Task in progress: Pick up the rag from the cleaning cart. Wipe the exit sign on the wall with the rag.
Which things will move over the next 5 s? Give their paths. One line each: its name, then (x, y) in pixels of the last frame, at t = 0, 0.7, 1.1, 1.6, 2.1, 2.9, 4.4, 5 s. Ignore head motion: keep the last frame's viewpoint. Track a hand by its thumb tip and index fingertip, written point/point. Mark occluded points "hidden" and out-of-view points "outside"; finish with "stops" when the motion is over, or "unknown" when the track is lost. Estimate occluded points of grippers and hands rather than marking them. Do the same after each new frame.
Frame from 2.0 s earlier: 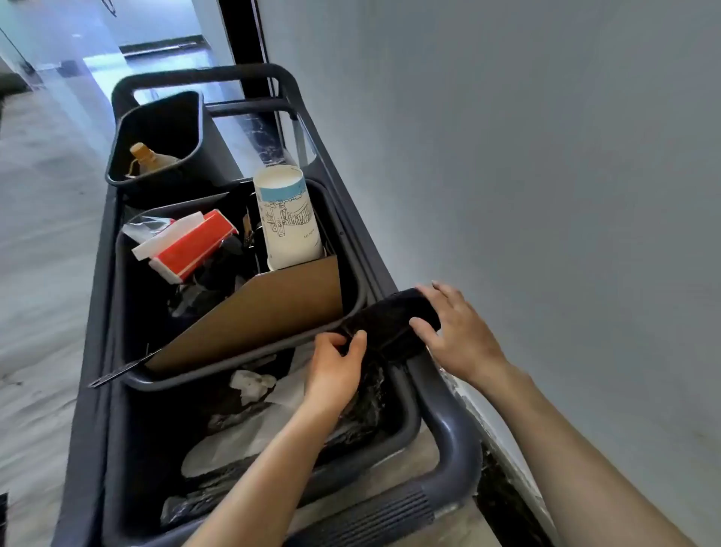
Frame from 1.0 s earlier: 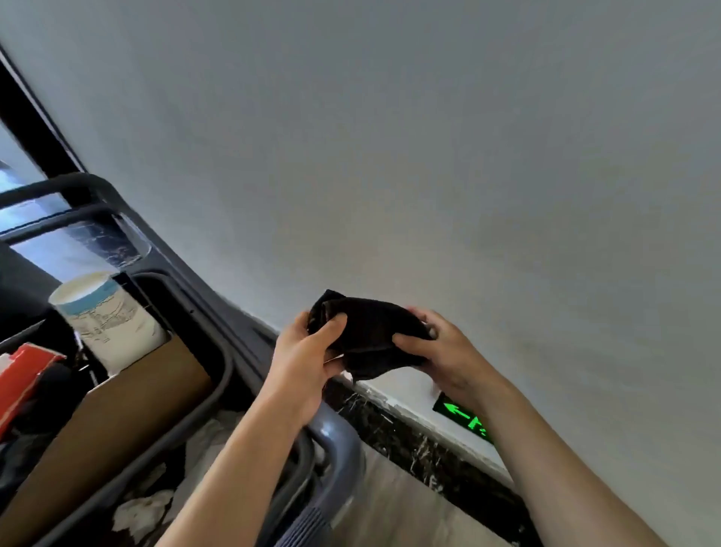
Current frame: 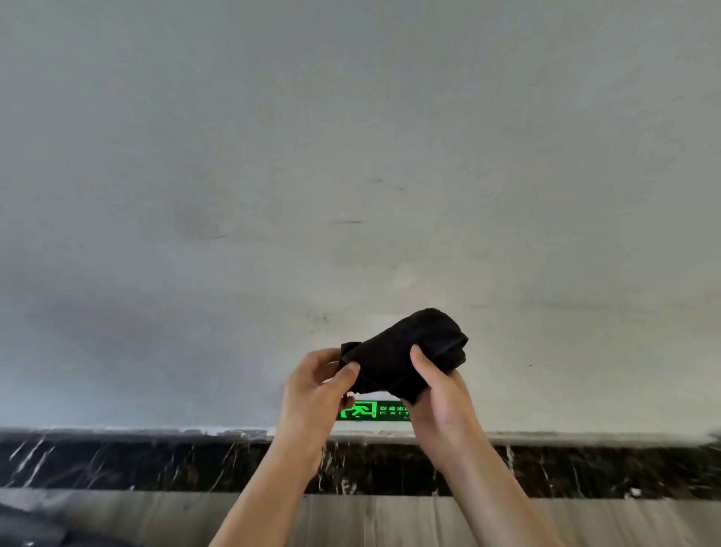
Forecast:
black cleaning rag: (403, 353) (400, 388) (395, 393) (324, 391) (313, 403) (340, 401) (388, 401) (435, 437)
left hand: (349, 363)/(346, 353) (336, 337)/(337, 314) (336, 323)/(338, 305) stops
right hand: (409, 351)/(404, 339) (395, 397)/(399, 378) (388, 396)/(396, 384) (339, 396)/(325, 380) (320, 408)/(310, 397) (355, 422)/(338, 399) (396, 419)/(390, 395) (428, 434)/(443, 419)

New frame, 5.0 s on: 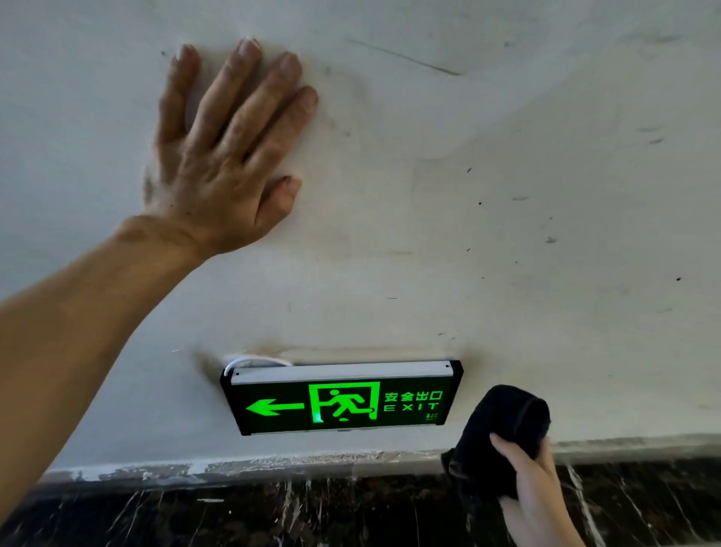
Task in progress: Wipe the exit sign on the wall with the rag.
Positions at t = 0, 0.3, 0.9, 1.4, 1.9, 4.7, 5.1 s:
black cleaning rag: (499, 442) (499, 383) (472, 382) (463, 410) (451, 430) hidden hidden
right hand: (484, 436)/(507, 405) (482, 385)/(511, 360) (461, 396)/(478, 365) (460, 423)/(462, 393) (459, 443)/(452, 421) unknown

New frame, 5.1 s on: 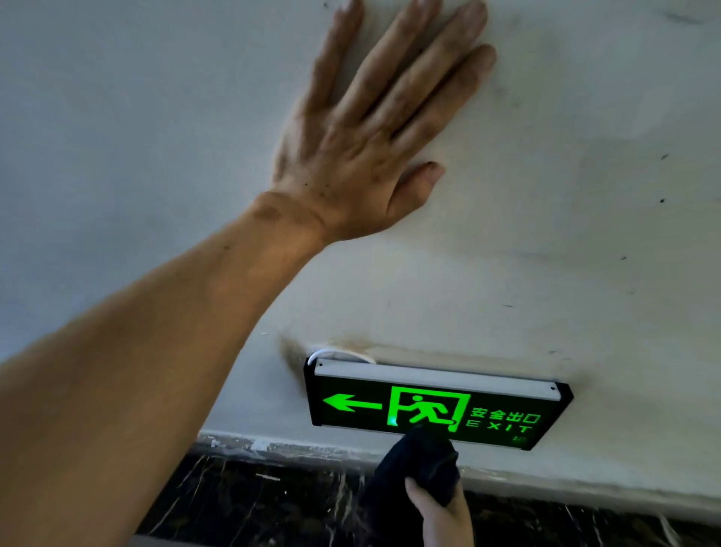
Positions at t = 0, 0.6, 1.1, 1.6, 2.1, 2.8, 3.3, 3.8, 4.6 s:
black cleaning rag: hidden (560, 435) (471, 409) (347, 389) (316, 424) (396, 442) (456, 443) (513, 444) (563, 431)

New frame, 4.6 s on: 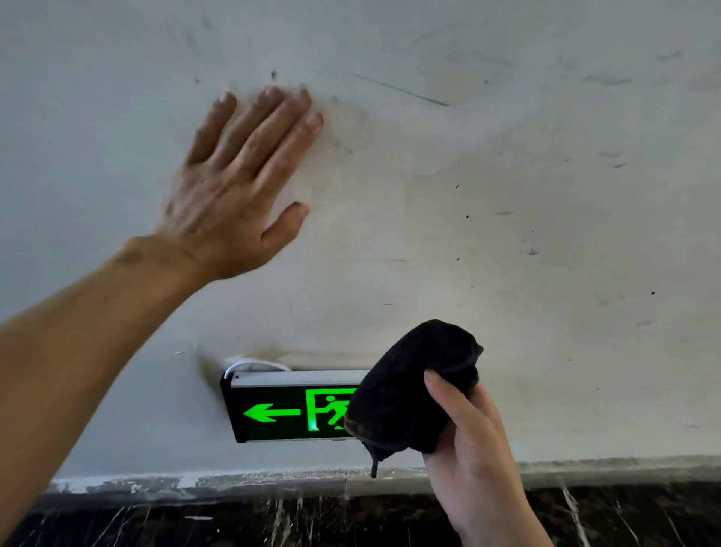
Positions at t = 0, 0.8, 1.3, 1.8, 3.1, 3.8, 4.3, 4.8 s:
black cleaning rag: (411, 389) (320, 438) (207, 440) (217, 375) (232, 450) (296, 490) (343, 504) (360, 459)
left hand: (299, 197)/(297, 107) (297, 412)/(322, 401) (180, 421)/(212, 402) (222, 395)/(203, 365) (234, 458)/(238, 446) (297, 517)/(308, 470) (342, 517)/(359, 466) (339, 506)/(338, 446)
right hand: (419, 384)/(414, 352) (336, 334)/(356, 287) (322, 246)/(317, 186) (318, 242)/(316, 185) (316, 240)/(318, 184) (317, 252)/(320, 185) (354, 467)/(344, 407) (392, 419)/(394, 396)

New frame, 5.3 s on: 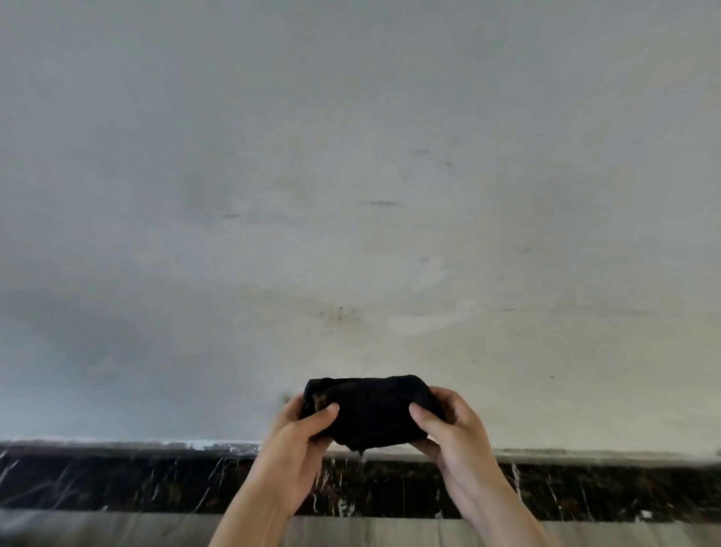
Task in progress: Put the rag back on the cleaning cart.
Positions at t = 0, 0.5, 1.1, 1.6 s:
black cleaning rag: (372, 412) (342, 345) outside outside
left hand: (336, 416)/(338, 393) (261, 361)/(257, 324) outside outside
right hand: (410, 412)/(414, 399) (419, 334)/(412, 316) outside outside

